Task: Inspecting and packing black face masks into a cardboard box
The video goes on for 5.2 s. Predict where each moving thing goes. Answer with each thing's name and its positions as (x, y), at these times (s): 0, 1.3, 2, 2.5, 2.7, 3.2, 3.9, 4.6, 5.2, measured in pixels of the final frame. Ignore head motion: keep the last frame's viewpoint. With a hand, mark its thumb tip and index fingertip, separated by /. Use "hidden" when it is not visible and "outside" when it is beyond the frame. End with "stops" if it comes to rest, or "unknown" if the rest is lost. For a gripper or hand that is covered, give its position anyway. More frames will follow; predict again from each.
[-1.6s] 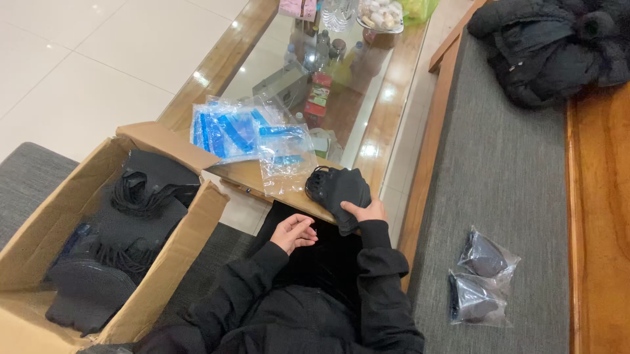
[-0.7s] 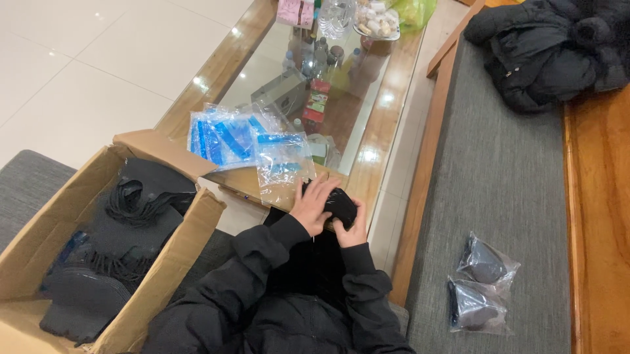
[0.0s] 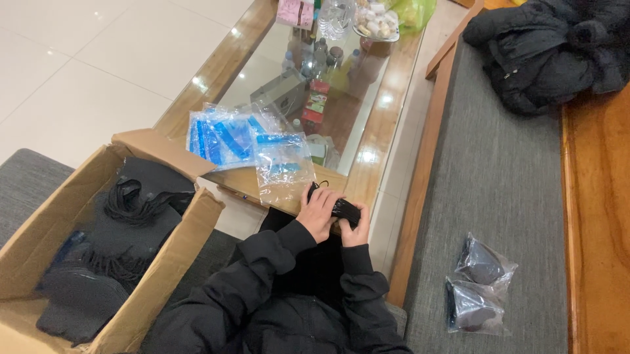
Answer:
stack of black face masks: (338, 207) (339, 209) (340, 209) (340, 209) (339, 209) (345, 201) (329, 214) (330, 217) (350, 215)
left hand: (336, 219)/(344, 197) (327, 217)/(348, 195) (328, 216)/(351, 195) (327, 217)/(352, 196) (327, 217)/(350, 193) (345, 216)/(323, 174) (331, 203)/(327, 196) (324, 195)/(323, 203) (283, 176)/(276, 149)
right hand: (346, 218)/(353, 205) (346, 219)/(352, 205) (343, 218)/(349, 202) (345, 217)/(350, 202) (341, 218)/(346, 206) (349, 216)/(358, 209) (332, 222)/(342, 208) (334, 223)/(341, 210) (352, 213)/(353, 214)

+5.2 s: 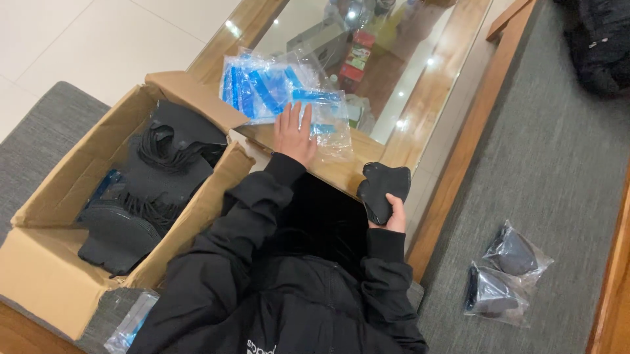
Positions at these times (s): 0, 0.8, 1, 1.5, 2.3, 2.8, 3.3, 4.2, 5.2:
stack of black face masks: (384, 189) (395, 191) (382, 190) (382, 190) (364, 187) (380, 188) (363, 188) (333, 185) (368, 175)
clear plastic bag with blue strip: (321, 124) (332, 146) (331, 141) (330, 142) (344, 135) (377, 169) (354, 175) (335, 186) (373, 174)
left hand: (316, 138)/(312, 108) (334, 166)/(334, 163) (335, 162)/(332, 162) (335, 164)/(332, 165) (346, 167)/(342, 166) (366, 200)/(369, 189) (350, 189)/(346, 173) (331, 186)/(332, 168) (362, 180)/(370, 156)
right hand: (387, 187)/(387, 188) (396, 194)/(402, 194) (385, 194)/(394, 189) (384, 194)/(393, 187) (364, 189)/(375, 182) (382, 187)/(393, 182) (376, 190)/(382, 186) (371, 202)/(433, 180) (367, 192)/(401, 164)

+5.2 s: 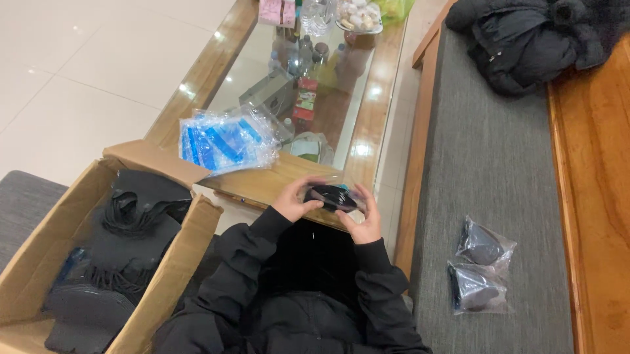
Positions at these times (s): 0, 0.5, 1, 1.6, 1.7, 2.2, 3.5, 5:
stack of black face masks: (330, 198) (378, 208) (460, 299) (464, 301) (457, 298) stops
clear plastic bag with blue strip: (331, 195) (388, 206) (467, 303) (464, 304) (455, 300) stops
stack of black face masks: (148, 200) (148, 200) (148, 200) (148, 200) (148, 200) (148, 200) (129, 199) (156, 155)
left hand: (326, 204)/(328, 180) (314, 217)/(306, 195) (301, 226)/(302, 216) (283, 242)/(286, 228) (268, 242)/(272, 227) (58, 279)/(48, 265) (173, 207)/(150, 172) (129, 162)/(139, 137)
right hand: (333, 213)/(357, 182) (374, 220)/(393, 216) (446, 303)/(463, 322) (474, 324)/(503, 337) (470, 311)/(493, 313) (319, 260)/(313, 255) (324, 254)/(320, 251) (324, 254)/(318, 251)

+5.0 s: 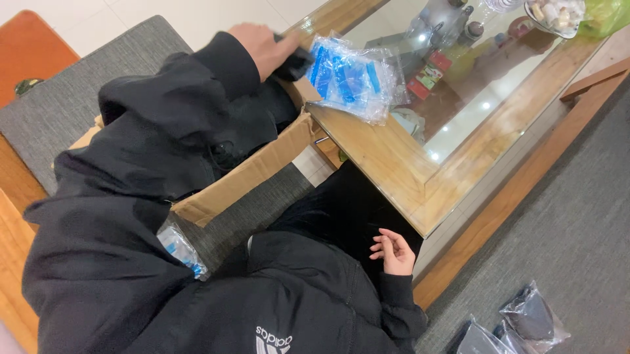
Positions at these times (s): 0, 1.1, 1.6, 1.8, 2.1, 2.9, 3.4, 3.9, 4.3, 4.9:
stack of black face masks: (291, 62) (425, 187) (418, 186) (416, 188) (421, 188) (397, 186) (389, 184) (380, 180) (368, 176) (383, 178)
single black face mask: hidden hidden hidden hidden hidden hidden hidden (403, 187) (433, 198) (432, 196)
left hand: (272, 56)/(294, 35) (412, 188)/(451, 158) (413, 190)/(444, 178) (407, 190)/(446, 175) (408, 195)/(441, 163) (402, 201)/(386, 182) (397, 199)/(379, 180) (392, 196)/(383, 178) (376, 183)/(372, 177) (389, 191)/(381, 172)
right hand: (384, 236)/(379, 230) (424, 204)/(444, 192) (418, 204)/(432, 193) (418, 205)/(430, 193) (421, 201)/(433, 192) (411, 202)/(445, 193) (402, 200)/(417, 200) (410, 207)/(412, 201) (436, 213)/(440, 216) (427, 211)/(439, 207)

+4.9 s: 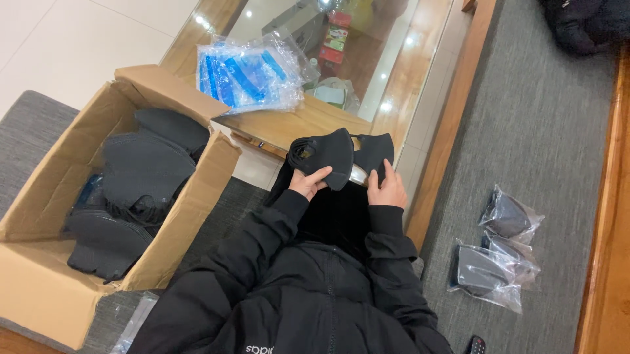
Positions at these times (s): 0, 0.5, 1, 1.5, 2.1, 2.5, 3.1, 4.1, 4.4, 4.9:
stack of black face masks: (324, 157) (327, 161) (327, 169) (323, 169) (321, 163) (314, 158) (319, 161) (323, 162) (324, 166) (322, 175)
single black face mask: hidden hidden hidden hidden (342, 165) (375, 155) stops
left hand: (333, 168)/(320, 152) (336, 171)/(322, 158) (339, 179)/(328, 163) (336, 179)/(328, 166) (335, 178)/(329, 166) (323, 166)/(323, 160) (327, 171)/(324, 163) (332, 171)/(322, 158) (335, 178)/(324, 164) (338, 186)/(327, 168)
right hand: (375, 170)/(385, 161) (344, 173)/(362, 153) (347, 153)/(355, 139) (340, 166)/(341, 157) (351, 175)/(354, 171) (380, 171)/(383, 169) (381, 174)/(395, 167) (340, 175)/(358, 153) (338, 175)/(359, 152) (347, 161)/(347, 158)

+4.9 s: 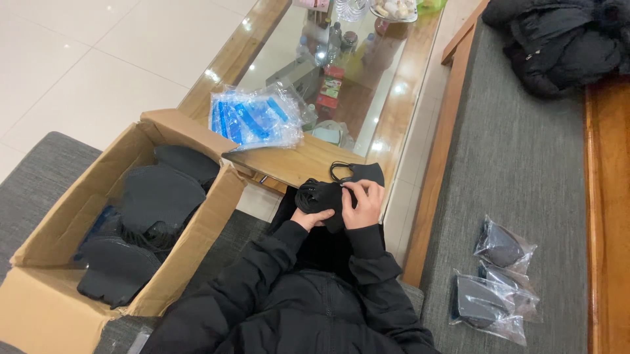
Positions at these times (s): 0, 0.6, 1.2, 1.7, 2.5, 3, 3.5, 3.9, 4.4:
stack of black face masks: (322, 201) (312, 189) (313, 187) (313, 189) (316, 187) (318, 189) (321, 190) (328, 199) (326, 202)
single black face mask: hidden (334, 183) (365, 177) stops
left hand: (337, 212)/(326, 197) (327, 200)/(318, 188) (323, 198)/(320, 190) (321, 197)/(318, 188) (323, 200)/(318, 189) (326, 199)/(319, 188) (331, 201)/(320, 189) (335, 212)/(326, 196) (335, 214)/(328, 199)
right hand: (344, 187)/(344, 183) (336, 202)/(337, 196) (371, 193)/(374, 193) (377, 194)/(379, 195) (377, 198)/(395, 193) (371, 200)/(386, 195) (344, 198)/(359, 182) (342, 192)/(357, 171) (351, 188)/(352, 173)

